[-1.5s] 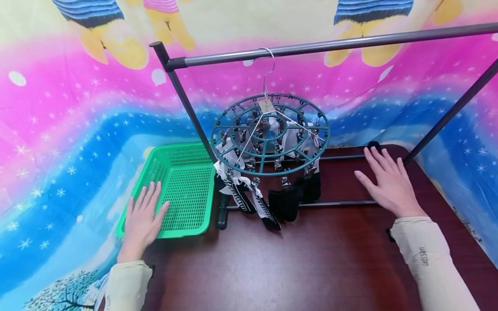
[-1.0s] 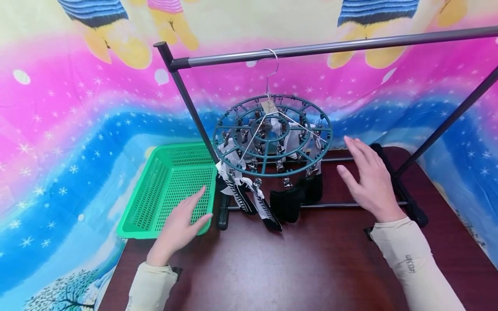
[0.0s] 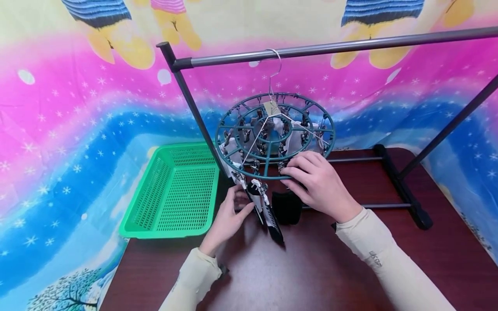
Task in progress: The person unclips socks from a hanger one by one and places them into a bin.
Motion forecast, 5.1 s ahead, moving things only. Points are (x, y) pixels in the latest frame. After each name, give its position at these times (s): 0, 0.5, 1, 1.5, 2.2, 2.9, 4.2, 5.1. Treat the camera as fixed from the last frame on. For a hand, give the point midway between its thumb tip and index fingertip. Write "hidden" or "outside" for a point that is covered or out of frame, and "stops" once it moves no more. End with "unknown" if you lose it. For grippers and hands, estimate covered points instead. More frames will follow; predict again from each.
black and white checkered sock: (251, 200) (251, 200) (242, 200) (234, 213) (225, 223) (208, 217) stops
left hand: (251, 194) (252, 191) (250, 193) (238, 197) (228, 206) (208, 212) stops
right hand: (284, 177) (289, 179) (292, 179) (295, 177) (297, 178) (290, 173) (233, 184) (231, 181)

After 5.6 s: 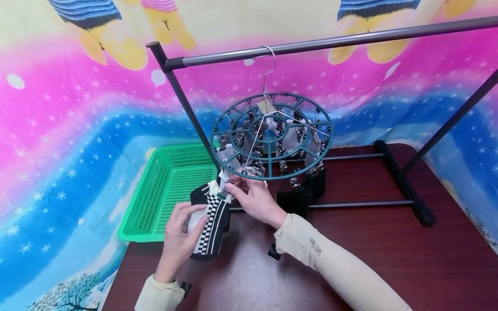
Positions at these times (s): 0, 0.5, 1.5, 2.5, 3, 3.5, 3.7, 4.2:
black and white checkered sock: (208, 222) (202, 220) (170, 182) (180, 179) (179, 185) stops
left hand: (208, 215) (202, 212) (173, 170) (178, 174) (173, 183) (176, 188) (180, 188) (184, 194)

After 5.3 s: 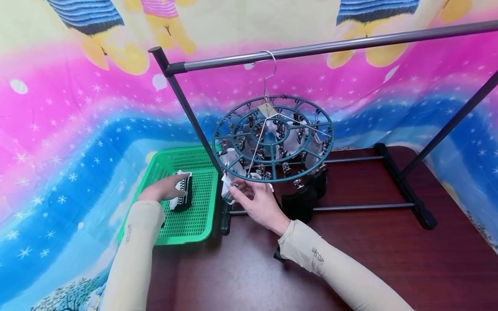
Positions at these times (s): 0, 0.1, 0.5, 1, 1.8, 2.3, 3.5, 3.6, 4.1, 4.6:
black and white checkered sock: hidden hidden hidden hidden (263, 208) (263, 208) (247, 223) (240, 225) (216, 225) (216, 224)
left hand: (190, 183) (192, 181) (198, 210) (200, 232) (202, 228) (203, 224) (244, 220) (238, 222) (211, 220) (209, 220)
right hand: (233, 186) (232, 186) (233, 186) (232, 186) (272, 182) (288, 175) (285, 178) (286, 178) (290, 177) (284, 175)

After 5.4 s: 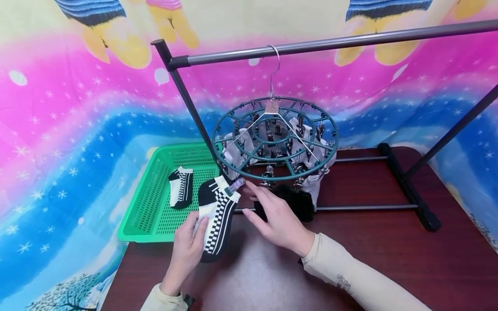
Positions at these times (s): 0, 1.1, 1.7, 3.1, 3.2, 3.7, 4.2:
black and white checkered sock: (216, 219) (218, 222) (214, 224) (181, 174) (185, 172) (196, 168) (197, 184)
left hand: (209, 218) (210, 221) (207, 223) (182, 159) (185, 156) (194, 151) (192, 169)
right hand: (246, 197) (242, 184) stops

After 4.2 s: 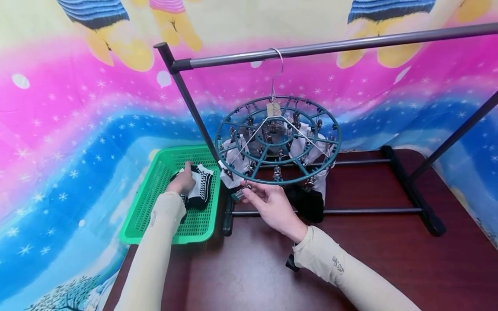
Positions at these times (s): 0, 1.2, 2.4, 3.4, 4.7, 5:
left hand: (194, 171) (202, 191) (206, 191) (211, 191) (193, 230) (194, 230)
right hand: (245, 186) (244, 187) (244, 187) (245, 187) (256, 189) (270, 189)

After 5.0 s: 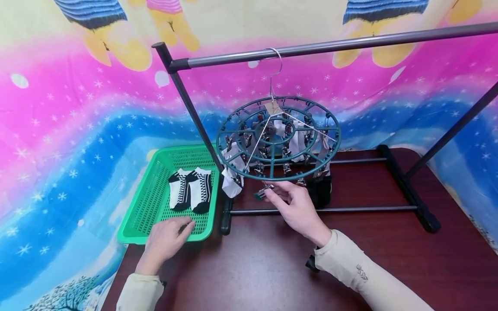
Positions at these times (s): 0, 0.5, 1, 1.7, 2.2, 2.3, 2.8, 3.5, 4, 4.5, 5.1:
white ankle sock: (232, 155) (232, 155) (232, 155) (232, 155) (232, 155) (232, 155) (232, 155) (232, 155) (266, 220) (259, 234) (253, 238)
left hand: (192, 230) (192, 229) (193, 229) (194, 229) (194, 229) (195, 228) (196, 226) (249, 219) (267, 210) (260, 223) (254, 228)
right hand: (267, 188) (289, 186) (308, 178) (324, 164) (333, 158) (335, 156) (336, 151) (332, 146) (336, 149) (335, 150) (351, 145)

